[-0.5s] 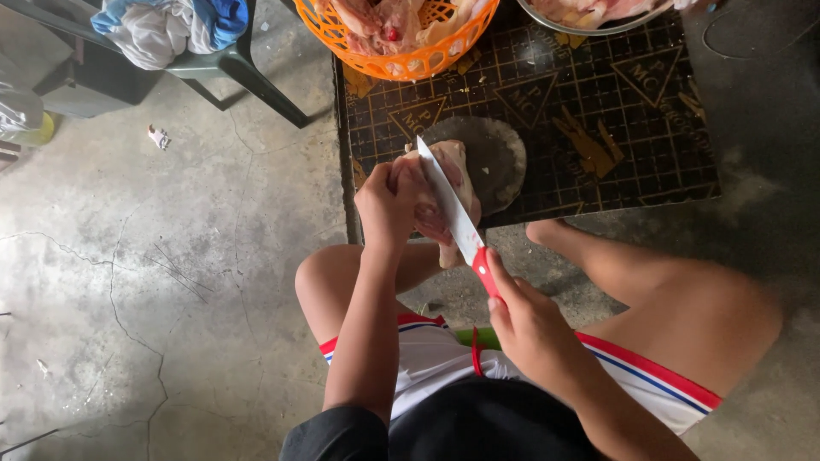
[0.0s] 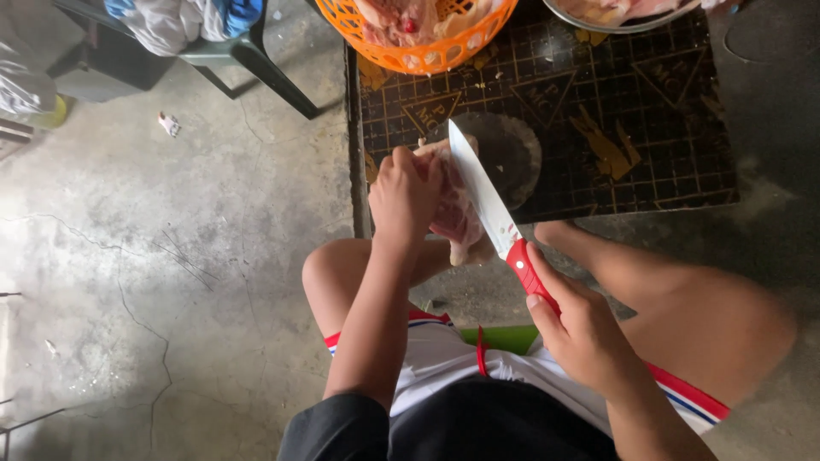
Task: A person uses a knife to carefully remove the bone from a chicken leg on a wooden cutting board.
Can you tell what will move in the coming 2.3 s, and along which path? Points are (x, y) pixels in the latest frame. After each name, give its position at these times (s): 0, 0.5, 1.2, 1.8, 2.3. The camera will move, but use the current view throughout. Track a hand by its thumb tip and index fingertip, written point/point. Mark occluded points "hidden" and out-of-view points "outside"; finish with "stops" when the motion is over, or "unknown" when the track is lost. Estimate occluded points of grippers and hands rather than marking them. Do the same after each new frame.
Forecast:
red-handled kitchen knife: (497, 218) (478, 207) (456, 179) (653, 202) (793, 197)
left hand: (437, 160)/(412, 169) (426, 168)/(414, 173) (409, 168)/(409, 168) (415, 234)/(419, 180) (425, 201)/(444, 121)
right hand: (534, 300)/(532, 245) (523, 278)/(509, 231) (500, 234)/(482, 193) (678, 282)/(693, 227) (777, 288)/(791, 240)

